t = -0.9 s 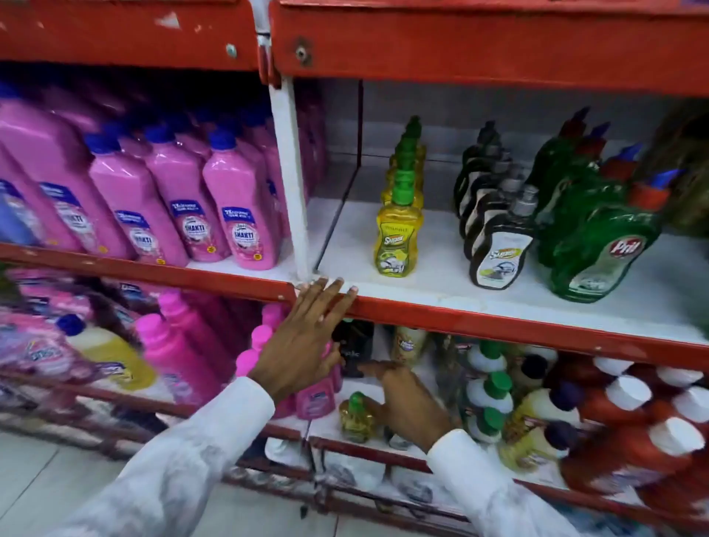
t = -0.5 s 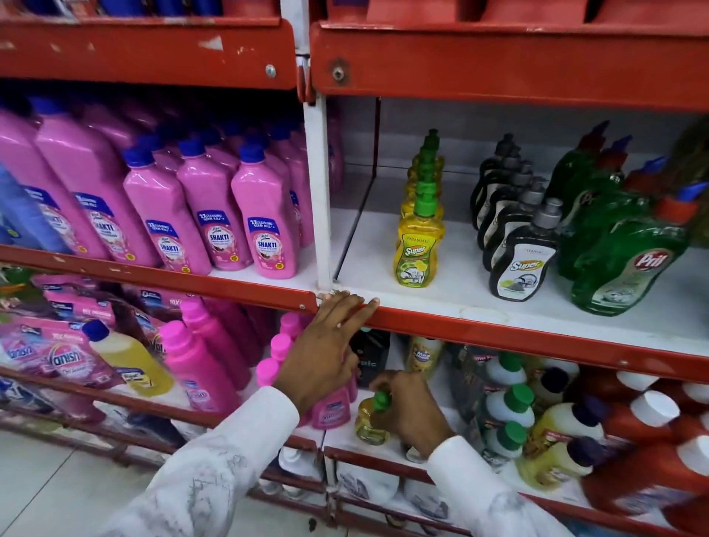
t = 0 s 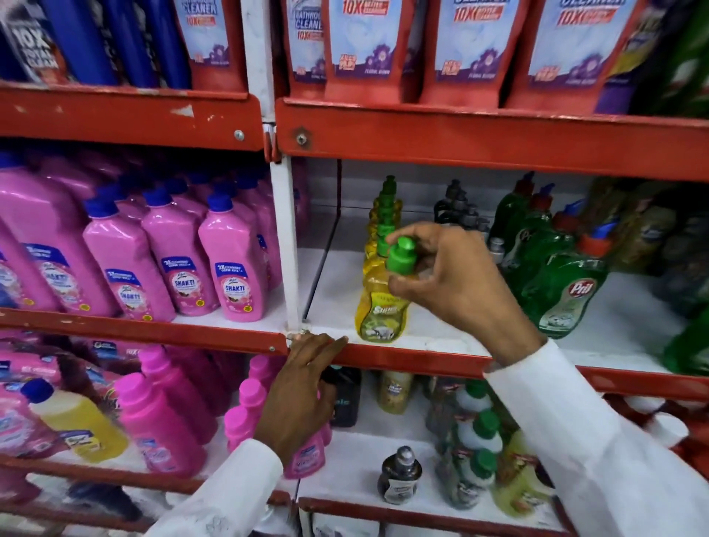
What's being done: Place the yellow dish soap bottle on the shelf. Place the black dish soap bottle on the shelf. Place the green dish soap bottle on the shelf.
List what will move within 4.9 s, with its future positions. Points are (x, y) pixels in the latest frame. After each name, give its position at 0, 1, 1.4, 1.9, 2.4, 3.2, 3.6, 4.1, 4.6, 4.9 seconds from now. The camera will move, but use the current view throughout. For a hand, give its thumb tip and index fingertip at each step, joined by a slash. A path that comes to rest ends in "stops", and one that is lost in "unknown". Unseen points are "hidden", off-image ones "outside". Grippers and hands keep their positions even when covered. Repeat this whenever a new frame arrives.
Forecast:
black dish soap bottle: (400, 477) (400, 477) (404, 478) (534, 353) (495, 312) (489, 311) stops
green Pril dish soap bottle: (691, 343) (691, 343) (691, 343) (691, 343) (691, 343) outside outside (613, 311) (592, 312) (586, 313)
left hand: (323, 385)/(342, 337) (369, 397)/(373, 343) (366, 393)/(373, 341) (436, 379)/(437, 344) (445, 385)/(441, 344) (536, 389)/(525, 362) (543, 388)/(528, 363) (544, 381)/(537, 357) (565, 357)/(559, 331) (563, 360)/(551, 331)
right hand: (389, 282)/(387, 243) (420, 428)/(417, 409) (405, 471)/(396, 456) (525, 345)/(522, 303) (485, 292)/(486, 262) (685, 337)/outside (662, 323)/outside (561, 321)/(614, 309) (593, 357)/(594, 328) (596, 356)/(594, 329)

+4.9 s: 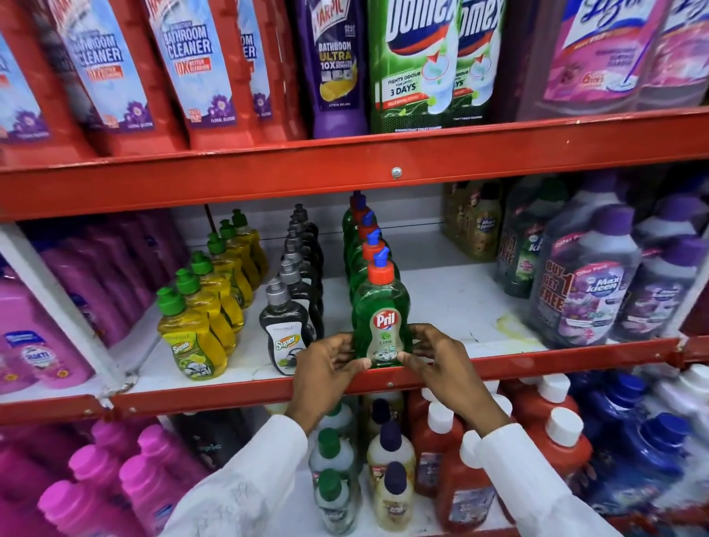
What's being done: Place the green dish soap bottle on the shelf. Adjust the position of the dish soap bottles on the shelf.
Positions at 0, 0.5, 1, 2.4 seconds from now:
left hand: (369, 366)/(360, 339) (259, 353)/(262, 344) (285, 366)/(282, 337) (175, 374)/(182, 345)
right hand: (399, 355)/(402, 329) (348, 378)/(354, 358) (312, 357)/(312, 337) (211, 363)/(211, 342)

